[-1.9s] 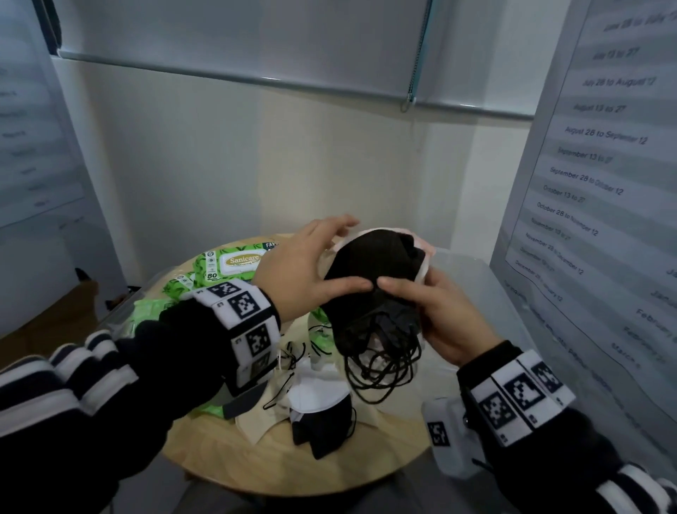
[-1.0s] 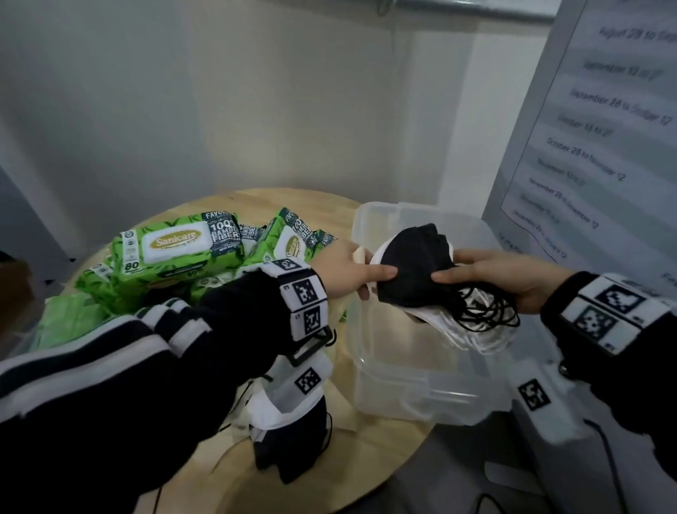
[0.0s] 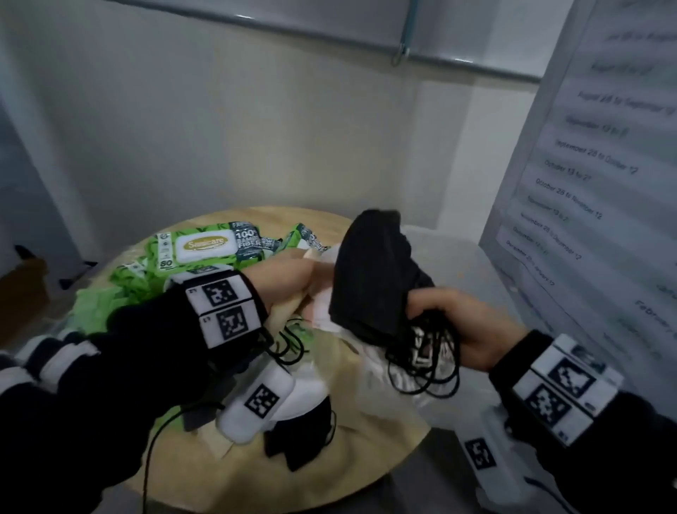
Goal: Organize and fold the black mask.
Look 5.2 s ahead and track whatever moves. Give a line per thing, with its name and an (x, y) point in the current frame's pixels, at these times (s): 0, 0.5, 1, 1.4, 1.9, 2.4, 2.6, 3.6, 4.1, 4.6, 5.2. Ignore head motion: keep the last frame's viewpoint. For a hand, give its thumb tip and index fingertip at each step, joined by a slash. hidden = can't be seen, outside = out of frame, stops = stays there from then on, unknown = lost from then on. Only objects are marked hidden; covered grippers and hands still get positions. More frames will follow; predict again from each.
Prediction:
stack of black, white and pink masks: (376, 284) (299, 342) (314, 337) (311, 326) (305, 334) (304, 337) (303, 345) (299, 339) (297, 341) (292, 332) (299, 324)
beige mask with black ear loops: (288, 307) (227, 329) (234, 333) (233, 351) (224, 344) (223, 344) (220, 350) (207, 330) (211, 340) hidden hidden
left hand: (334, 275)/(334, 282) (280, 307)/(292, 281) (300, 302)/(297, 286) (323, 309)/(314, 274) (314, 297)/(303, 293) (317, 304)/(308, 283) (316, 318)/(303, 297) (315, 293)/(311, 291) (303, 306)/(313, 280) (299, 278)/(305, 266) (311, 281)/(307, 255)
right hand: (401, 325)/(389, 315) (351, 344)/(304, 336) (318, 337)/(294, 341) (322, 319)/(299, 304) (352, 309)/(306, 295) (345, 304)/(299, 292) (363, 288)/(303, 295) (344, 324)/(299, 295) (346, 294)/(294, 294) (342, 284)/(289, 282) (351, 270)/(293, 269)

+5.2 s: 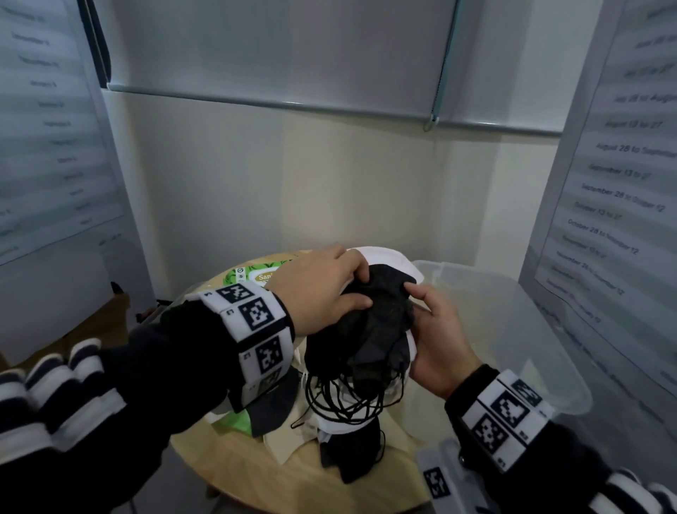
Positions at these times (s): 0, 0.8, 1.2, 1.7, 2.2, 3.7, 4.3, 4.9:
stack of black, white and pink masks: (363, 326) (373, 340) (377, 336) (386, 337) (377, 342) (392, 345) stops
beige mask with black ear loops: hidden (315, 346) (316, 342) (324, 342) (319, 344) (334, 358) (321, 354) (338, 330)
left hand: (373, 293)/(367, 274) (387, 302)/(379, 274) (381, 291)/(377, 283) (391, 305)/(392, 280) (384, 315)/(382, 283) (380, 282)/(377, 284) (384, 313)/(370, 306) (404, 312)/(394, 290)
right hand: (403, 284)/(358, 285) (407, 291)/(375, 297) (411, 298)/(397, 298) (407, 309)/(379, 303) (405, 303)/(378, 304) (404, 303)/(372, 311) (411, 306)/(377, 312) (415, 307)/(384, 307)

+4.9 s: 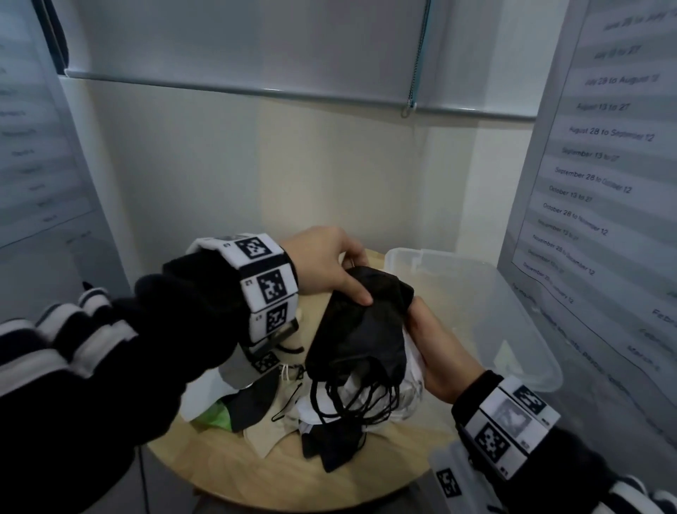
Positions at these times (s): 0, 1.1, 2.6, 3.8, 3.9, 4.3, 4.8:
stack of black, white and pink masks: (362, 331) (368, 324) (358, 310) (368, 318) (368, 318) (365, 313) (362, 324)
beige mask with black ear loops: (310, 320) (307, 330) (298, 331) (305, 346) (305, 343) stops
left hand: (376, 299)/(366, 278) (376, 290)/(368, 269) (361, 273)/(354, 256) (370, 278)/(369, 267) (370, 277)/(375, 258) (367, 272)/(372, 245) (368, 284)/(368, 258)
right hand: (389, 294)/(358, 296) (391, 294)/(365, 299) (370, 283)/(352, 283) (386, 270)/(359, 261) (381, 271)/(357, 257) (384, 263)/(357, 250) (379, 273)/(352, 270)

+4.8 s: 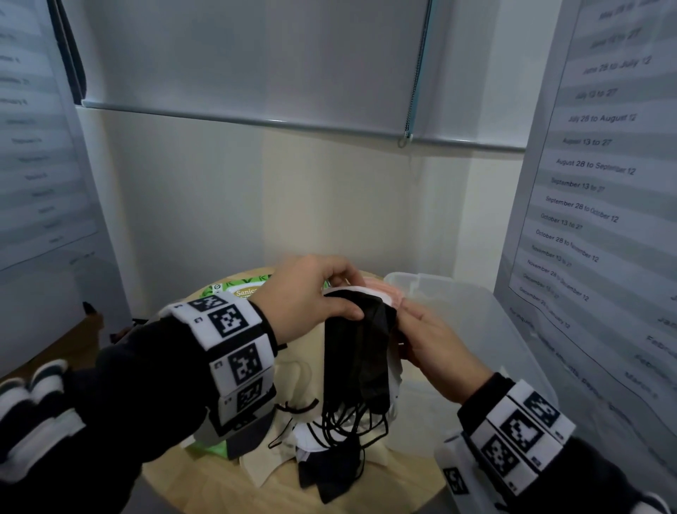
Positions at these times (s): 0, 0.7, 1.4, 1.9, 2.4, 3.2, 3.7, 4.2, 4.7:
stack of black, white and pink masks: (360, 350) (364, 351) (348, 360) (359, 372) (362, 366) (367, 364) (399, 334) (425, 324) (437, 318)
beige mask with black ear loops: (300, 366) (308, 368) (291, 363) (297, 381) (303, 383) (303, 380) (304, 378) (343, 377) (353, 368)
left hand: (366, 311)/(366, 285) (365, 313)/(357, 295) (354, 327)/(359, 299) (362, 332)/(368, 310) (370, 330)/(368, 304) (368, 324)/(369, 307) (360, 359)/(390, 294) (387, 341)/(395, 303) (396, 342)/(405, 282)
right hand: (377, 300)/(351, 296) (380, 307)/(358, 297) (368, 317)/(347, 313) (373, 319)/(362, 310) (379, 320)/(361, 303) (382, 307)/(358, 313) (406, 315)/(393, 301) (421, 299)/(402, 292) (436, 307)/(420, 296)

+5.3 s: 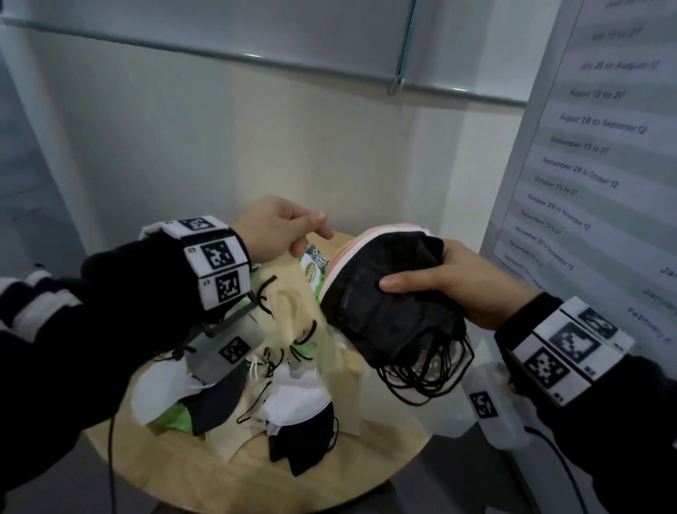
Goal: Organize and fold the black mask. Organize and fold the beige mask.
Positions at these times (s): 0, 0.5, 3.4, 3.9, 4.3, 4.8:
stack of black, white and pink masks: (391, 299) (331, 285) (407, 384) (406, 367) stops
beige mask with black ear loops: (291, 302) (256, 337) hidden hidden hidden (252, 357)
left hand: (333, 211)/(335, 236) (333, 291)/(325, 280) unknown
right hand: (384, 287)/(374, 261) (349, 322)/(335, 270) (406, 378)/(424, 382) (374, 334)/(394, 338) (299, 340)/(307, 339) (272, 365)/(269, 356)

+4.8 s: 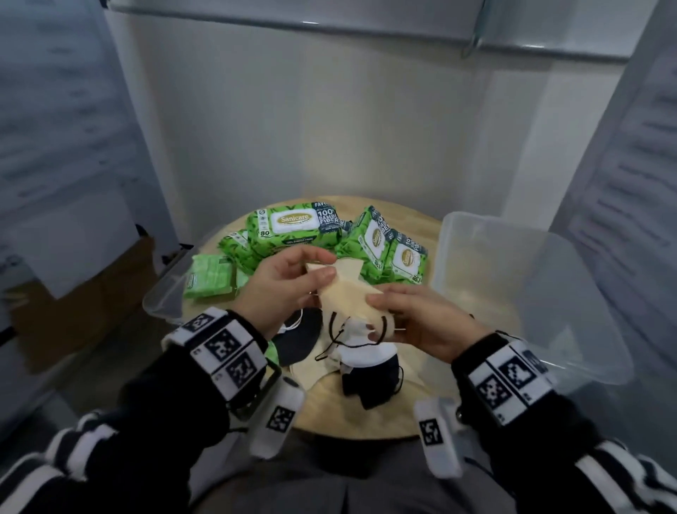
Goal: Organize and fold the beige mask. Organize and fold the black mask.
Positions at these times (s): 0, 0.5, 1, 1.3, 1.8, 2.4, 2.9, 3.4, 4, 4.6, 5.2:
beige mask with black ear loops: (347, 295) (367, 292) (358, 287) (362, 288) (358, 271) (345, 264) (340, 267) (359, 297) (366, 330) (371, 326) (356, 297)
single black mask: (298, 335) (298, 335) (298, 335) (298, 335) (298, 335) (298, 335) (298, 335) (298, 335) (305, 310) (295, 285) (292, 269)
left hand: (333, 275)/(334, 263) (360, 292)/(358, 287) (337, 273)/(348, 275) (337, 259)/(347, 265) (348, 258)/(357, 272) (351, 284)/(328, 251) (330, 270)/(325, 252) (324, 289)/(321, 283) (299, 326)/(292, 308) (294, 281)/(281, 276) (296, 255)/(280, 249)
right hand: (362, 304)/(357, 298) (377, 267)/(380, 283) (366, 287)/(362, 280) (380, 297)/(375, 280) (379, 290)/(375, 277) (355, 272)/(352, 285) (359, 316)/(367, 274) (364, 303)/(367, 290) (391, 322)/(373, 318) (369, 296)/(369, 296) (376, 280)/(369, 281)

